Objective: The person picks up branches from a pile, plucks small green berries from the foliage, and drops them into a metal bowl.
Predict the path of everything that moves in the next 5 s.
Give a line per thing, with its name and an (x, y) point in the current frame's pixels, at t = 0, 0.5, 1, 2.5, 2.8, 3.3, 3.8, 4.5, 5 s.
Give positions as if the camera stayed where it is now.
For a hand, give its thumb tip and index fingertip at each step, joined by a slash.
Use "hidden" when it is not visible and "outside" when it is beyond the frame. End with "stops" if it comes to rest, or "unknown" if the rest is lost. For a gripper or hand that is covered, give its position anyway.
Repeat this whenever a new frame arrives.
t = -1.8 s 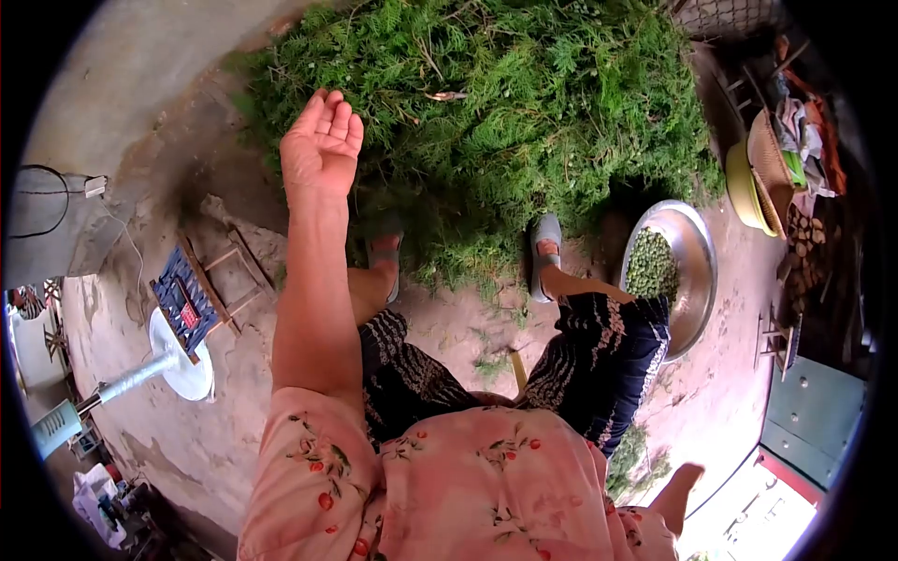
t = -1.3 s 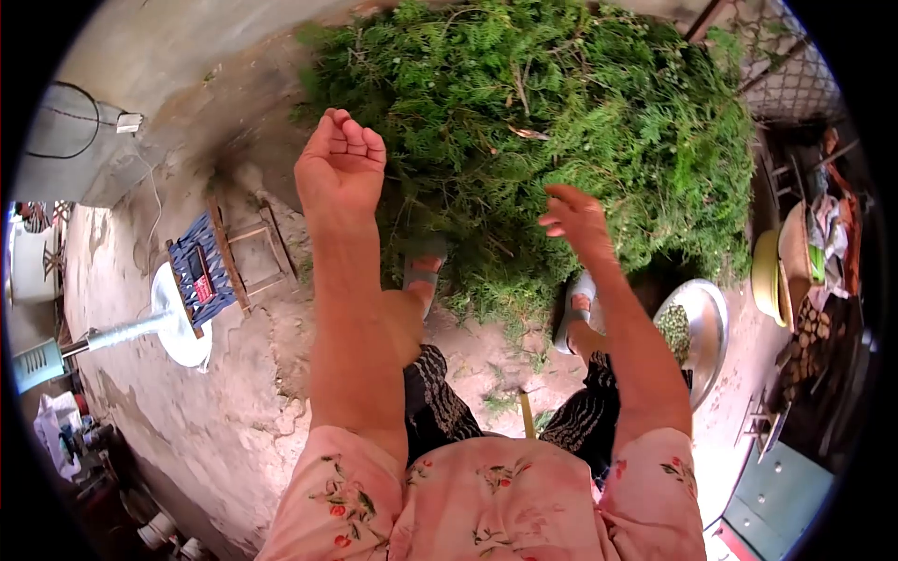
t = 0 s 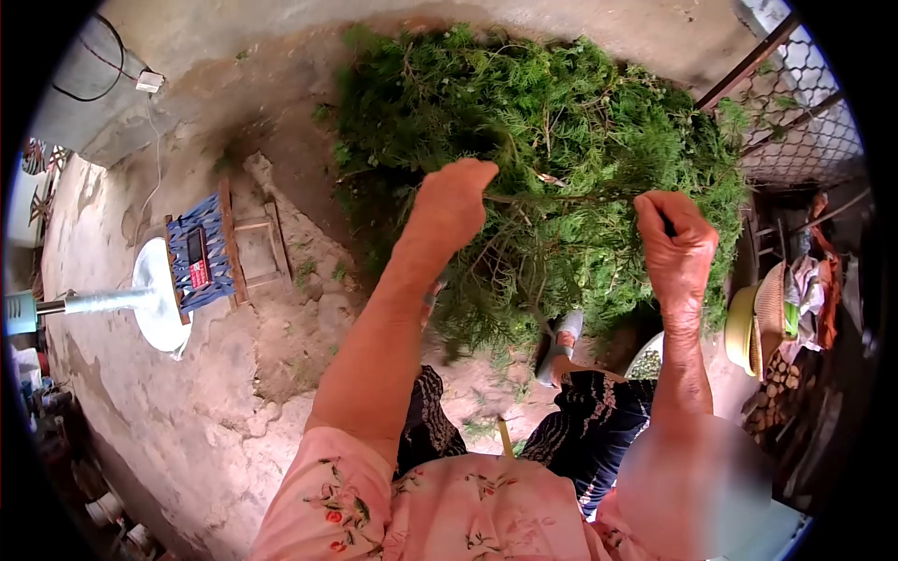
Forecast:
forked cypress branch with green berries: (512, 231) (616, 242) (614, 153) (559, 167) (584, 187) (610, 207) (586, 206) (609, 228) (590, 216)
dark-stemmed cypress branch: (603, 224) (737, 237) (691, 222) (644, 228) (690, 260) hidden hidden hidden hidden
left hand: (473, 185)/(487, 164) (606, 207)/(597, 197) (603, 187)/(596, 173) (532, 166)/(541, 166) (559, 197)/(566, 201) (608, 237)/(605, 209) (595, 207)/(596, 204) (627, 246)/(619, 237) (616, 219)/(610, 220)
right hand: (647, 202)/(647, 200) (797, 122)/(796, 118) (739, 230)/(748, 223) (677, 262)/(655, 263) (625, 256)/(633, 225) (614, 260)/(622, 234) (611, 257)/(614, 248) (628, 240)/(622, 236) (648, 253)/(646, 246)

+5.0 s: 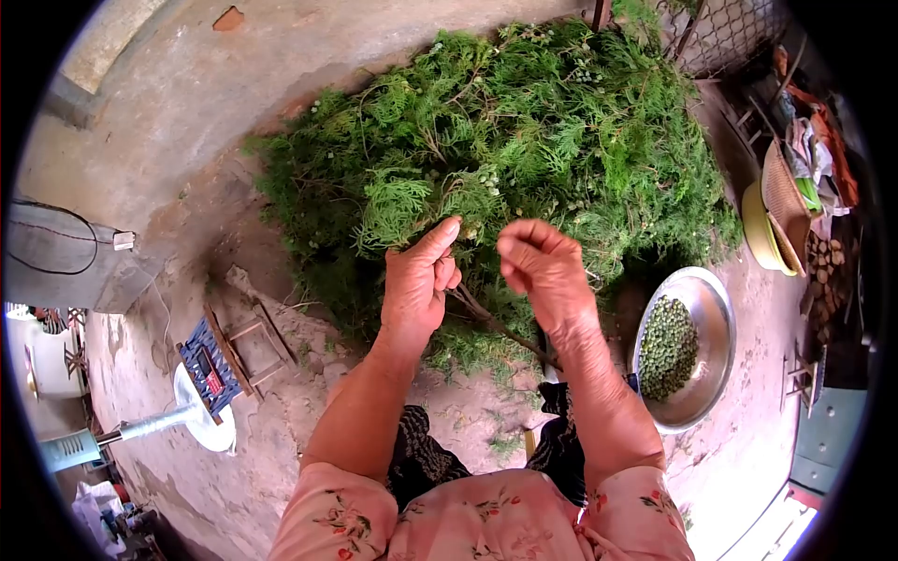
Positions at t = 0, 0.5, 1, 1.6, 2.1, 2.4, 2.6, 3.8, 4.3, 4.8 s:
forked cypress branch with green berries: (421, 236) (449, 232) (453, 232) (457, 232) (487, 257) (463, 257) (456, 266) (487, 334) (426, 409) (391, 399)
left hand: (450, 223)/(454, 225) (480, 228)/(477, 231) (481, 228)/(475, 225) (484, 242)/(479, 237) (503, 264)/(504, 249) (497, 258)/(489, 247) (484, 248)/(478, 245) (407, 410)/(423, 399) (333, 379)/(347, 366) (337, 444)/(358, 443)
right hand: (507, 240)/(506, 231) (500, 237)/(495, 231) (498, 241)/(497, 235) (527, 236)/(517, 222) (530, 230)/(527, 227) (662, 251)/(665, 237) (703, 294)/(713, 285) (542, 455)/(545, 447) (522, 508)/(527, 497) (530, 473)/(517, 479)

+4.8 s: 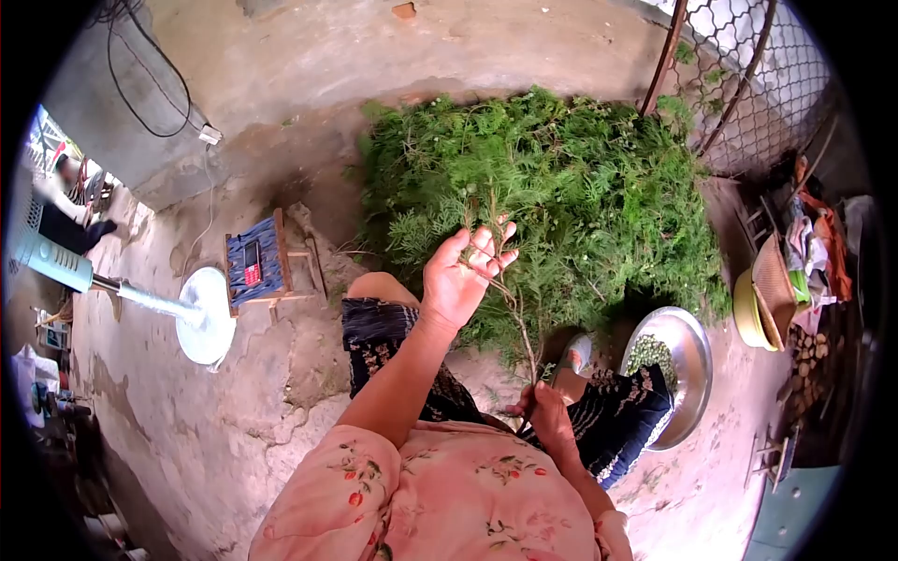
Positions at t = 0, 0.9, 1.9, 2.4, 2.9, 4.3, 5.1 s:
forked cypress branch with green berries: (484, 245) (504, 246) (545, 251) (535, 251) (541, 248) (538, 262) (547, 279)
left hand: (464, 231)/(484, 227) (523, 249)/(523, 251) (562, 266)/(558, 266) (541, 245)/(539, 249) (571, 260)/(554, 256) (559, 282)/(554, 275) (543, 286)/(542, 289)
right hand: (545, 383)/(529, 395) (570, 326)/(573, 316) (577, 266)/(583, 249) (579, 268)/(580, 253) (591, 266)/(591, 252) (584, 274)/(583, 252) (671, 287)/(653, 279)

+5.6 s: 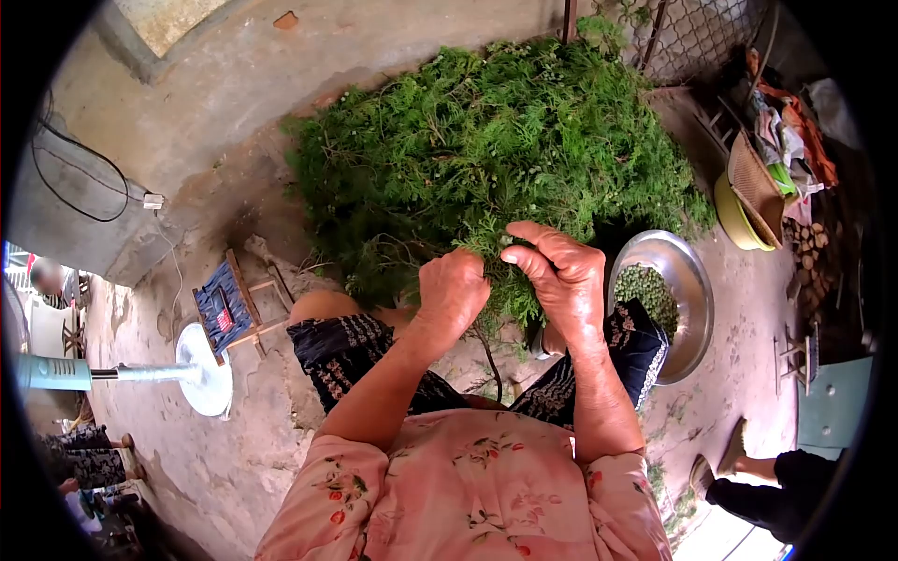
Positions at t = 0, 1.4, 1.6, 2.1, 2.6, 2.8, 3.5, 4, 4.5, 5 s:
forked cypress branch with green berries: (470, 259) (462, 262) (455, 260) (454, 268) (448, 258) (448, 260) (449, 257) (460, 273) (462, 277) (463, 281)
handful of small green berries: hidden hidden (560, 286) (557, 305) (554, 324) hidden hidden hidden hidden hidden
left hand: (475, 277)/(470, 277) (475, 265)/(486, 244) (464, 263)/(476, 237) (466, 262)/(478, 234) (450, 258)/(463, 226) (452, 262)/(463, 230) (454, 261)/(461, 233) (465, 270)/(469, 244) unknown
right hand: (506, 262)/(514, 232) (528, 303)/(529, 282) (558, 292)/(555, 277) (508, 297)/(502, 274) (549, 285)/(543, 274) (508, 303)/(510, 285) (501, 306)/(505, 290) (538, 265)/(534, 256) (516, 271)/(515, 262) (539, 263)/(539, 268)

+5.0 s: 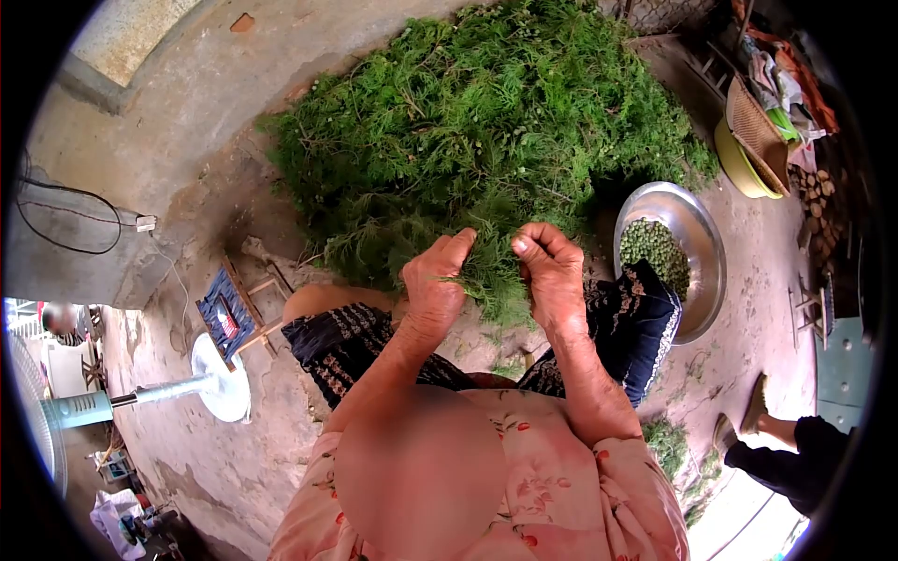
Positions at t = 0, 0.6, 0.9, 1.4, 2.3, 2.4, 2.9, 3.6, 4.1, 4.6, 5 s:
forked cypress branch with green berries: (446, 259) (450, 263) (449, 264) (409, 235) (471, 197) (469, 201) (506, 210) (591, 202) (583, 173) (559, 159) (513, 181)
handful of small green berries: hidden (539, 269) (611, 258) (690, 246) hidden hidden hidden hidden hidden hidden hidden
left hand: (454, 259)/(464, 233) (451, 261)/(457, 235) (455, 264)/(461, 238) (420, 214)/(420, 233) (451, 172)/(455, 193) (451, 172)/(455, 196) (503, 185)/(504, 202) (596, 178)/(596, 190) (653, 235)/(649, 197) (512, 274)/(508, 253) (417, 203)/(410, 179)
right hand: (523, 232)/(524, 237) (528, 236)/(520, 243) (502, 248)/(497, 254) (681, 238)/(699, 229) (700, 219)/(685, 223) (703, 225)/(691, 233) (745, 266)/(737, 273) (583, 291)/(602, 252) (566, 266)/(580, 258) (561, 235)/(554, 246) (534, 260)/(527, 269)

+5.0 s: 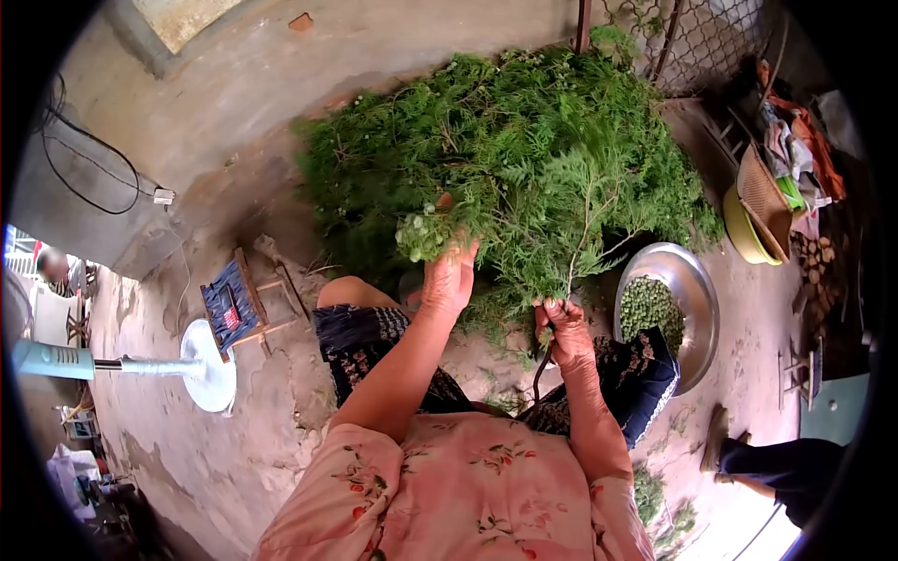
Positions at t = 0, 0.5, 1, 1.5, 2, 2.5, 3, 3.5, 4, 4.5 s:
forked cypress branch with green berries: (540, 224) (518, 245) (513, 265) (501, 278) (489, 287) (498, 290) (503, 286) (499, 298) (490, 300) (493, 303)
handful of small green berries: hidden hidden hidden hidden hidden hidden hidden (552, 277) (581, 276) hidden
left hand: (455, 230)/(449, 208) (472, 224)/(488, 206) (518, 239)/(512, 224) (511, 262)/(509, 259) (507, 276)/(499, 282) (515, 281)/(503, 285) (510, 277)/(509, 277) (513, 290)/(505, 303) (513, 310)/(502, 318) (519, 313)/(498, 324)
right hand: (548, 299)/(539, 307) (535, 323)/(531, 317) (585, 277)/(575, 271) (529, 274)/(540, 253) (510, 281)/(519, 257) (514, 281)/(523, 270) (548, 273)/(544, 267) (542, 281)/(543, 261) (586, 263)/(577, 254) (563, 279)/(555, 283)

